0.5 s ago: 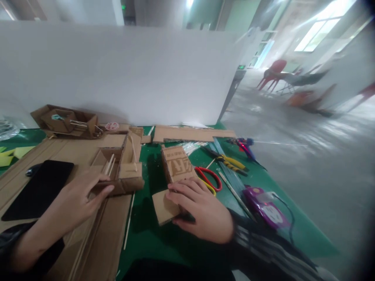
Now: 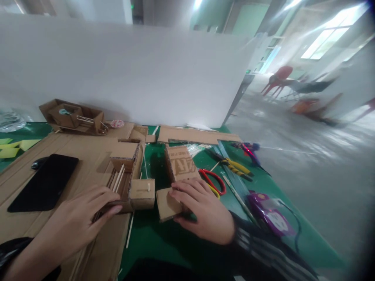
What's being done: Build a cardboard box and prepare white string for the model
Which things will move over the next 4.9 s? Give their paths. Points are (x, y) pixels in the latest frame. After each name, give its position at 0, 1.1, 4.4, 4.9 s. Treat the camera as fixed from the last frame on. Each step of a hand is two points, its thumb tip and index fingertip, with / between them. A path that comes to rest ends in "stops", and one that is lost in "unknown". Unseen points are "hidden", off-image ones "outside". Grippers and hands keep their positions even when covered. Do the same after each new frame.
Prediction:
printed cardboard box with small side compartment: (181, 173) (185, 173) (188, 182) (188, 181)
cardboard model with wooden sticks and white string: (128, 180) (129, 176) (139, 174) (139, 174)
left hand: (117, 210)/(118, 200) (121, 200)/(127, 190) (160, 220)/(170, 214) (161, 222)/(170, 213)

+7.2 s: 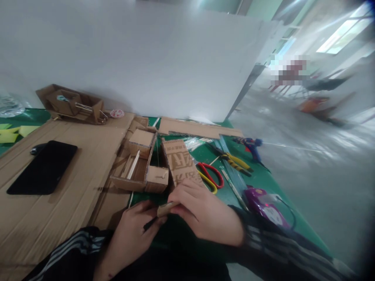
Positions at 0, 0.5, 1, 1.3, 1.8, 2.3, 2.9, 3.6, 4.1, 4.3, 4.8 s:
left hand: (161, 215)/(166, 217) (161, 215)/(166, 216) (158, 215)/(154, 194) (160, 217)/(154, 193) (160, 218)/(154, 194) (160, 217)/(155, 193) (160, 215)/(156, 186) (158, 215)/(156, 187) (159, 218)/(161, 196) (160, 219)/(166, 201) (159, 218)/(167, 202)
right hand: (172, 205)/(170, 206) (172, 207)/(168, 208) (177, 193)/(165, 185) (175, 194)/(165, 189) (175, 194)/(164, 186) (175, 195)/(167, 191) (186, 214)/(173, 185) (183, 214)/(172, 187) (183, 212)/(170, 191) stops

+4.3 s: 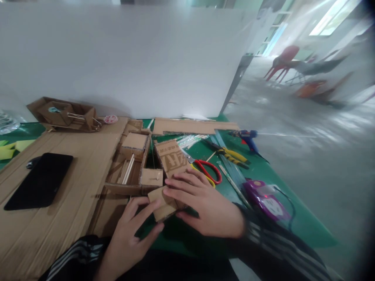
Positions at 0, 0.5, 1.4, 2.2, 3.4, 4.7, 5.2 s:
printed cardboard box with small side compartment: (174, 167) (174, 167) (174, 166) (175, 168) (177, 168) (176, 166) (181, 156)
cardboard model with wooden sticks and white string: (130, 165) (130, 165) (130, 165) (130, 165) (130, 156) (104, 156) (104, 156)
left hand: (157, 221)/(161, 202) (156, 220)/(161, 203) (156, 220)/(159, 203) (157, 208)/(153, 193) (121, 177)/(118, 169) (163, 210)/(167, 206) (141, 190)/(149, 173)
right hand: (179, 212)/(163, 193) (178, 210)/(163, 193) (178, 211)/(164, 192) (182, 212)/(169, 187) (185, 203)/(179, 172) (185, 161)/(186, 155) (188, 165)/(191, 158)

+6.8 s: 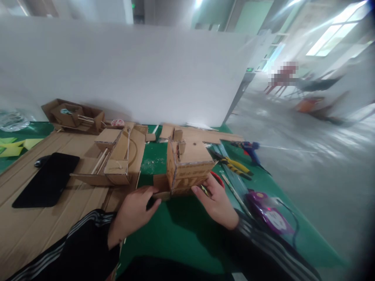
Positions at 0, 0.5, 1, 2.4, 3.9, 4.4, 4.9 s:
printed cardboard box with small side compartment: (187, 169) (188, 168) (187, 167) (164, 176) (161, 167) stops
left hand: (158, 198)/(158, 192) (158, 198)/(159, 190) (156, 193)/(158, 185) (164, 204)/(164, 201) (155, 193)/(157, 190) (155, 194)/(156, 190) (153, 201)/(147, 201)
right hand: (193, 185)/(191, 175) (193, 185)/(191, 176) (193, 185)/(192, 176) (153, 159)/(148, 152) (168, 184)/(175, 166) (167, 185)/(175, 165) (168, 187)/(176, 167)

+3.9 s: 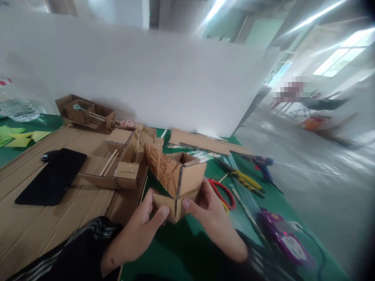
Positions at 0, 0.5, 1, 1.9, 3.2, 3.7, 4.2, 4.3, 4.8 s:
printed cardboard box with small side compartment: (174, 176) (174, 176) (173, 178) (178, 177) (193, 179) (192, 180) stops
blue hot glue gun: (263, 163) (263, 163) (263, 163) (263, 163) (263, 163) (269, 160) (293, 227) (283, 226) (257, 237)
left hand: (167, 204)/(167, 200) (166, 206)/(166, 200) (163, 212)/(156, 211) (163, 206)/(159, 209) (202, 194)/(204, 200) (207, 201)/(201, 209) (207, 205)/(199, 208) stops
right hand: (184, 196)/(189, 176) (183, 198)/(189, 175) (183, 200)/(190, 178) (191, 195)/(195, 178) (282, 175)/(284, 183) (272, 159)/(264, 168) (290, 238)/(290, 220) (273, 238)/(274, 237) (244, 237)/(259, 267)

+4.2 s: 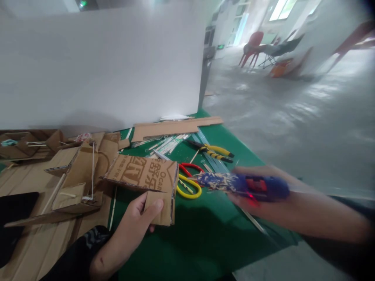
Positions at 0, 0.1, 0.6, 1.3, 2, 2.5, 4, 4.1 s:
blue hot glue gun: (246, 186) (237, 188) (220, 208) (215, 207) (216, 207) (218, 210) (220, 222) (220, 222)
right hand: (238, 202)/(238, 182) (223, 208)/(227, 205) (201, 217)/(220, 239) (197, 215)/(221, 244) (198, 214)/(221, 243) (198, 222)/(223, 246) (202, 233)/(229, 258) (202, 236)/(229, 260)

